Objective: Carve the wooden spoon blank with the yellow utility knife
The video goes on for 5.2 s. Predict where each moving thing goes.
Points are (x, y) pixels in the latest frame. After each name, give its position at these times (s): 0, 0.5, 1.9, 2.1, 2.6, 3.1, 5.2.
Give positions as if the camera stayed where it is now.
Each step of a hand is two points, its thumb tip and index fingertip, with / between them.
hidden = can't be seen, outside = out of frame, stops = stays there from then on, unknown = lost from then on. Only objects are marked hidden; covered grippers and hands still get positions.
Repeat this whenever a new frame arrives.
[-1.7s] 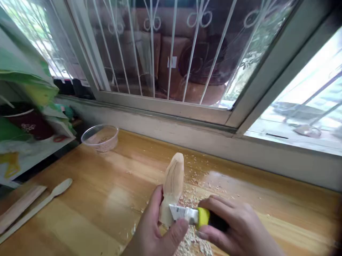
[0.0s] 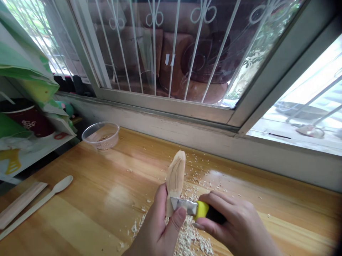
wooden spoon blank: (175, 183) (175, 183) (176, 182) (175, 184) (177, 195) (171, 194) (173, 206)
yellow and black utility knife: (203, 210) (201, 207) (198, 207) (222, 188) (218, 201) (196, 206) (202, 211)
left hand: (181, 202)/(172, 187) (183, 197)/(178, 186) (183, 199)/(180, 187) (181, 196)/(183, 207) (173, 190)/(169, 189) (174, 190)/(178, 183) (179, 206)/(177, 201)
right hand: (195, 227)/(200, 210) (192, 216)/(199, 206) (190, 215)/(198, 206) (220, 188)/(212, 193) (193, 198)/(198, 200) (182, 219)/(180, 202) (195, 228)/(195, 203)

